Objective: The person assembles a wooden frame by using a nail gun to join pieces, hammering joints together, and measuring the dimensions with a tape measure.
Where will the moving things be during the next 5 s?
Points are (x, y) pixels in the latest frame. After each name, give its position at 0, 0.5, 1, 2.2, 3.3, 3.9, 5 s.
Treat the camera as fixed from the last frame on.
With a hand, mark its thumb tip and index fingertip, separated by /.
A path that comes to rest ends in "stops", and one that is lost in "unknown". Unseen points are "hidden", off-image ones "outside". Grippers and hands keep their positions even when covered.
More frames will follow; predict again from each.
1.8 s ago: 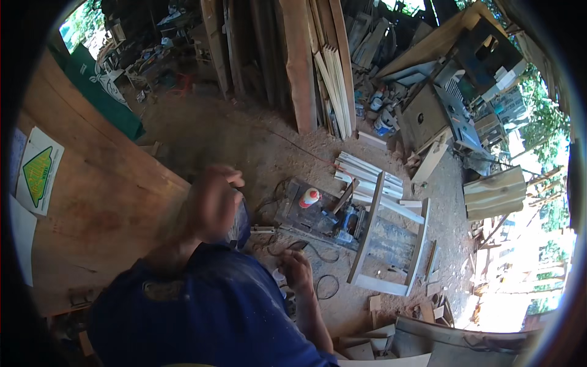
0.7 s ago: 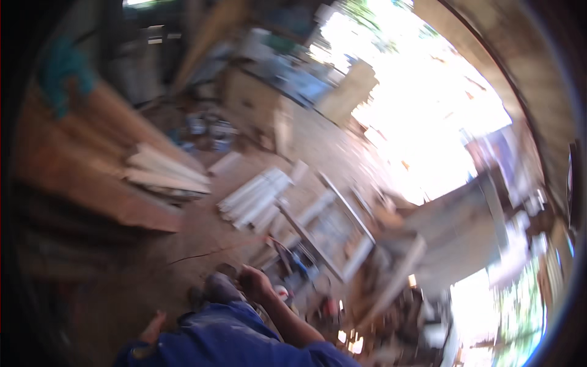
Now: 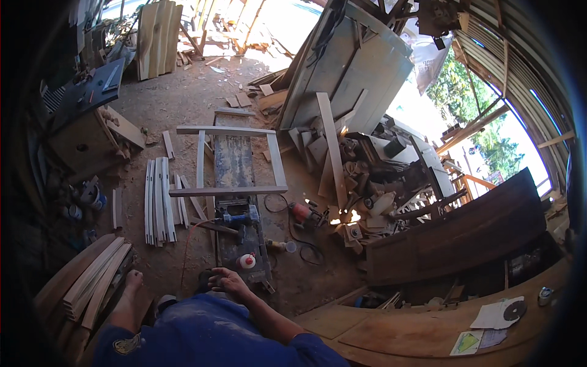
blue and grey pneumatic nail gun: (238, 216) (238, 216) (238, 216) (236, 213) (186, 173) (189, 167) (181, 170)
strip of nails: hidden hidden hidden hidden hidden (188, 171) (170, 169)
left hand: (141, 273)/(142, 276) (198, 220)/(198, 223) (230, 206)/(229, 206) (240, 209)/(232, 206) (161, 156)/(174, 168) (171, 158)/(185, 166) (163, 171)/(179, 173)
right hand: (218, 279)/(213, 271) (233, 283)/(229, 281) (202, 274)/(200, 274) (212, 303)/(210, 304) (175, 263)/(173, 253) (192, 169)/(194, 165) (173, 171)/(176, 170)

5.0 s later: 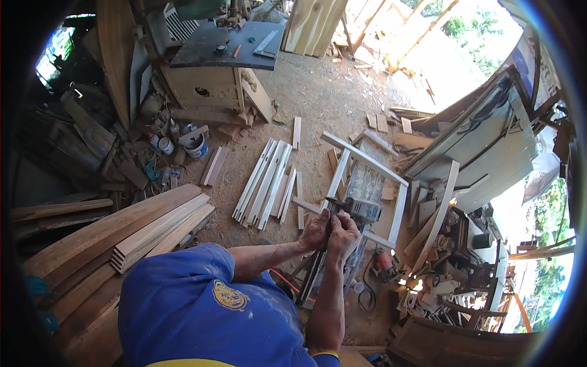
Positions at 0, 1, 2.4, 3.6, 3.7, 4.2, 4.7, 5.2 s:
strip of nails: (334, 211) (334, 213) (327, 219) (340, 226) (340, 224) (329, 221) hidden hidden
left hand: (325, 209)/(340, 219) (327, 208)/(342, 216) (321, 206)/(329, 224) (324, 207)/(337, 225) (323, 206)/(336, 226) (324, 208)/(333, 225) (325, 207)/(332, 224) (329, 207)/(336, 223)
right hand: (337, 216)/(340, 215) (340, 217)/(343, 209) (330, 222)/(332, 218) (345, 227)/(349, 222) (342, 222)/(346, 218) (335, 222)/(337, 218) (335, 223)/(336, 217) (339, 218)/(340, 210)

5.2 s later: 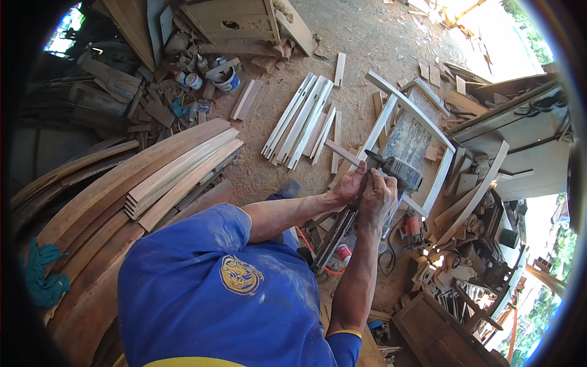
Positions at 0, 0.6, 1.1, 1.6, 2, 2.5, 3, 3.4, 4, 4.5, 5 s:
strip of nails: hidden (359, 198) (363, 184) (361, 182) (366, 191) (373, 201) (363, 198) (360, 191) (354, 188) (354, 187) (357, 179)
left hand: (364, 163)/(369, 183) (363, 161)/(366, 182) (359, 160)/(366, 181) (358, 160)/(367, 179) (360, 161)/(365, 176) (359, 159)/(366, 187) (359, 155)/(371, 179) (357, 155)/(364, 178) (355, 155)/(362, 167) (354, 155)/(360, 171) (353, 154)/(357, 177)
right hand: (372, 179)/(376, 169) (357, 201)/(364, 197) (369, 186)/(371, 184) (366, 186)/(368, 183) (361, 195)/(365, 184) (377, 201)/(385, 184) (374, 193)/(375, 191) (369, 191)/(369, 189) (363, 188)/(365, 185) (359, 189)/(362, 185) (356, 189)/(357, 182)

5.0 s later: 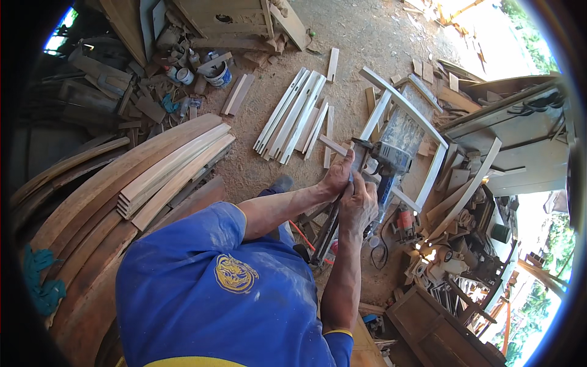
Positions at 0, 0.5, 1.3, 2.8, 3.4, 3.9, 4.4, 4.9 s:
blue and grey pneumatic nail gun: (376, 172) (377, 173) (373, 175) (370, 207) (376, 221) (371, 199) (357, 187) (355, 187)
rectangular wooden frame: (397, 142) (397, 142) (397, 142) (397, 142) (397, 142) (392, 147) (388, 154) (386, 153)
left hand: (349, 150)/(353, 173) (351, 152)/(357, 172) (351, 135)/(367, 157) (350, 167)/(354, 181) (383, 189)/(377, 201) (342, 159)/(338, 149) (333, 165)/(331, 155) (332, 163)/(330, 158)
right hand: (352, 185)/(354, 177) (353, 187)/(354, 177) (311, 256)/(320, 232) (317, 253)/(339, 247) (387, 241)/(388, 223) (367, 196)/(370, 195) (352, 185)/(353, 189) (351, 185)/(352, 187)

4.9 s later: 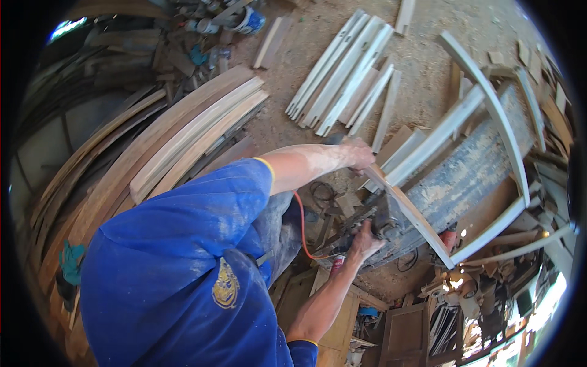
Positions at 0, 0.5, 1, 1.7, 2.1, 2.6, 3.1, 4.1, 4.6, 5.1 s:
blue and grey pneumatic nail gun: (374, 223) (381, 229) (382, 230) (381, 223) (374, 223) (376, 223) (434, 206) (498, 126) (499, 124) (497, 117)
rectangular wooden frame: (454, 165) (467, 187) (474, 190) (461, 177) (462, 177) (463, 179) (463, 169) (457, 170) stops
left hand: (361, 175)/(362, 164) (368, 179)/(370, 169) (373, 190)/(383, 178) (365, 184)/(365, 168) (364, 185)/(364, 168) (365, 186)/(367, 169) (403, 173)/(397, 150) (452, 147)/(441, 137) stops
right hand: (368, 221)/(373, 221) (374, 226)/(383, 219) (376, 227)/(382, 220) (374, 226)/(382, 221) (368, 222)/(373, 219) (368, 223)/(375, 219) (430, 201)/(432, 201) (503, 117)/(500, 119) (503, 115)/(500, 117) (500, 112)/(498, 115)

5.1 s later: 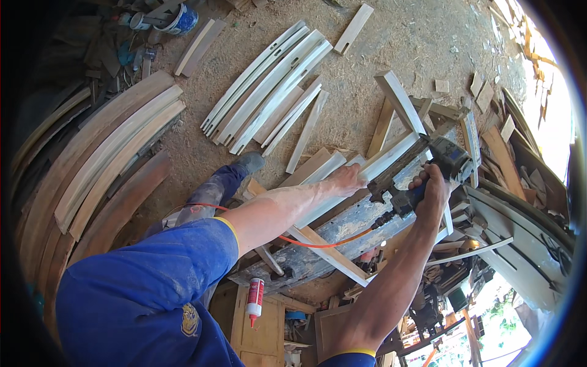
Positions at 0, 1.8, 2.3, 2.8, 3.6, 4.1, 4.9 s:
blue and grey pneumatic nail gun: (425, 171) (349, 314) (322, 305) (311, 285) (306, 264) stops
rectangular wooden frame: (374, 193) (364, 210) (344, 212) (355, 209) (407, 187) (409, 186) (413, 198)
left hand: (368, 186)/(357, 170) (338, 264)/(341, 263) (344, 268)/(345, 260) (348, 270)/(344, 258) (369, 240)/(377, 230) (370, 237)/(378, 226) (372, 232)/(381, 223)
right hand: (429, 166)/(427, 169) (346, 309)/(343, 311) (332, 309)/(330, 300) (307, 279)/(304, 275) (300, 266)/(294, 259) (296, 264)/(289, 258) (282, 252)/(278, 252)

